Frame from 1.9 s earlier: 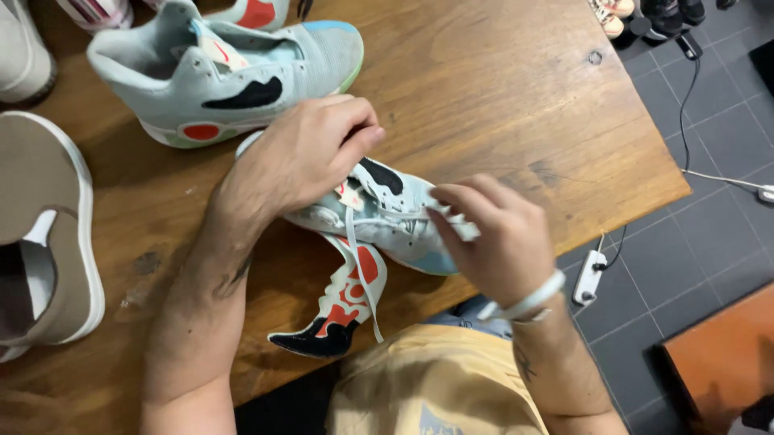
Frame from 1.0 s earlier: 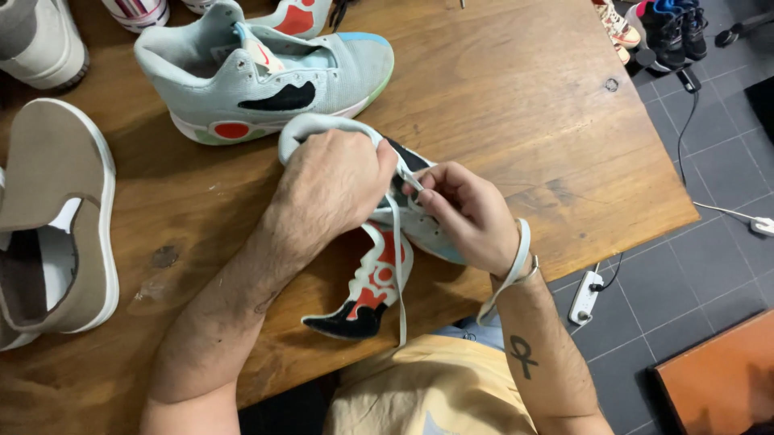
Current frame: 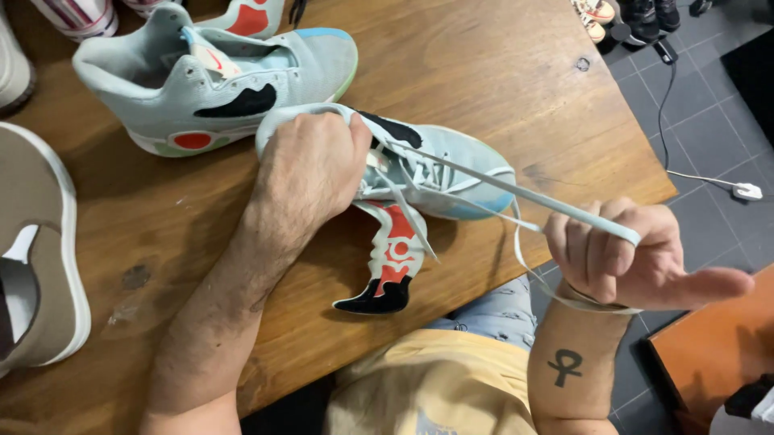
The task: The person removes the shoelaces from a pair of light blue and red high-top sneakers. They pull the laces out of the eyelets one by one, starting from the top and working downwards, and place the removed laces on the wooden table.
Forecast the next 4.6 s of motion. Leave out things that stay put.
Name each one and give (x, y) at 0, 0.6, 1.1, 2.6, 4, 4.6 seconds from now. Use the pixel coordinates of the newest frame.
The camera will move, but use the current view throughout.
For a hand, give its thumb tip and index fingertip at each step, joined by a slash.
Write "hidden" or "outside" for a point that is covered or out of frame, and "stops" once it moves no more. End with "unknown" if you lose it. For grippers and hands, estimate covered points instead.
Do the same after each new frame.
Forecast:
light blue high-top sneaker with red and black strap: (389, 163) (386, 159) (380, 145) stops
pale blue flat shoelace: (484, 181) (519, 178) (544, 175) (456, 148) (400, 207) (393, 207)
left hand: (358, 121)/(336, 161) (358, 121)/(331, 163) (355, 110)/(322, 157) (423, 161)/(425, 154) (398, 174)/(368, 133) (391, 159)/(366, 134)
right hand: (745, 278)/(615, 282) outside/(740, 257) (763, 161)/(707, 173) (551, 156)/(538, 125) (423, 172)/(418, 166) (437, 169)/(430, 165)

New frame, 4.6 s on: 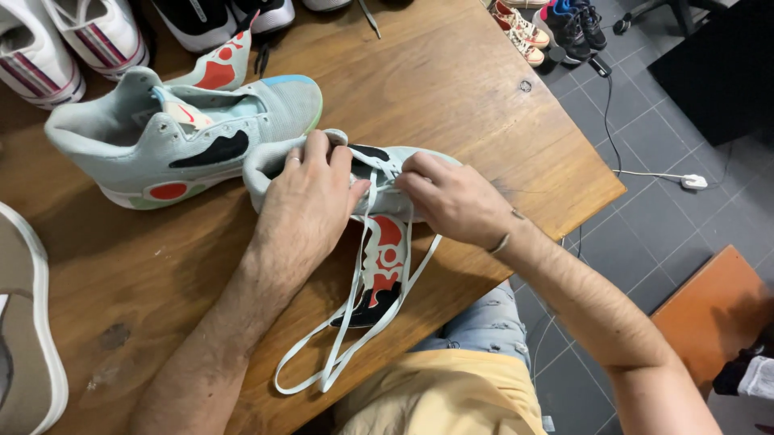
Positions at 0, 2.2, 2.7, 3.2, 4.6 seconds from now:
light blue high-top sneaker with red and black strap: (359, 179) (360, 169) (362, 181) (362, 181) (335, 200)
pale blue flat shoelace: (375, 230) hidden hidden hidden (323, 237)
left hand: (368, 185)/(342, 165) (333, 150)/(324, 154) (339, 148)/(339, 148) (350, 171)/(347, 146) (351, 171)/(344, 144)

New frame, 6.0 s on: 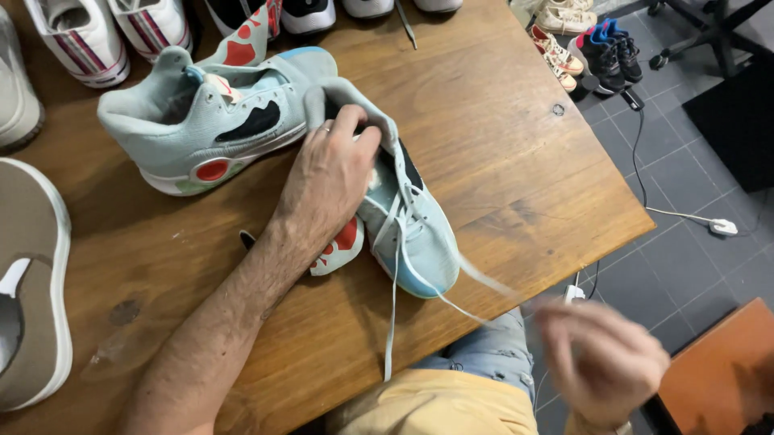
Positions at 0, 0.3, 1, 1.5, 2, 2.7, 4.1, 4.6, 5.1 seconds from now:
light blue high-top sneaker with red and black strap: (389, 193) (382, 189) (380, 188) (380, 190) (378, 187) (374, 190) (374, 176) (360, 174) (386, 177)
pale blue flat shoelace: (409, 248) (413, 234) (407, 242) (423, 241) (445, 265) (419, 255) hidden hidden (489, 271)
left hand: (366, 150)/(370, 149) (391, 218)/(363, 226) (396, 219)/(378, 233) (383, 184)/(373, 192) (389, 209)/(388, 211) (386, 227)/(380, 221) unknown
right hand: (548, 326)/(539, 337) (476, 206)/(484, 202) (420, 177)/(424, 192) (530, 182)/(515, 201) (575, 155)/(575, 155) (419, 243)/(415, 230) (421, 295)/(411, 259) (401, 305)/(387, 270) (460, 262)/(430, 262)

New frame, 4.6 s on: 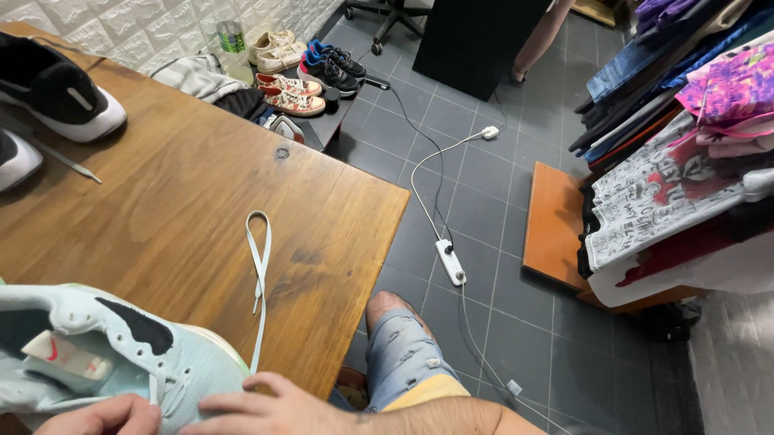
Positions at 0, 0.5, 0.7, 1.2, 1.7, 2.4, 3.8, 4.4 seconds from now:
light blue high-top sneaker with red and black strap: (109, 356) (101, 366) (111, 367) (111, 367) (111, 367) (111, 367) (109, 361) (94, 388)
pale blue flat shoelace: hidden (247, 389) (218, 353) (207, 317) (182, 357) (182, 353) (150, 390) (157, 392)
right hand: outside/(195, 434) (205, 413)/(194, 423) (318, 309)/(295, 339) (386, 172)/(339, 157) (347, 179)/(350, 164) (195, 396)/(162, 397) (198, 392)/(208, 372) (192, 400)/(177, 391)

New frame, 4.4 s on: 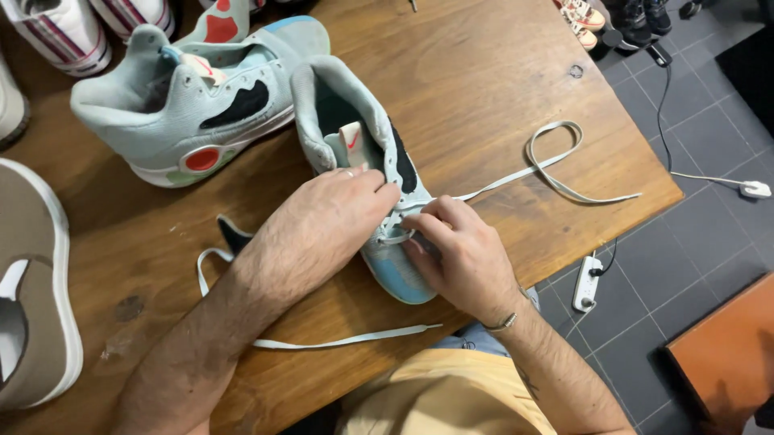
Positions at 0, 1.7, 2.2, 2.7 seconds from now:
pale blue flat shoelace: (405, 217) (415, 232) (370, 262) (344, 280)
left hand: (365, 208)/(378, 206) (393, 316)/(379, 307) unknown
right hand: (408, 240)/(406, 226) (408, 231)/(426, 223) (412, 227)/(430, 186) (437, 204)/(429, 165)

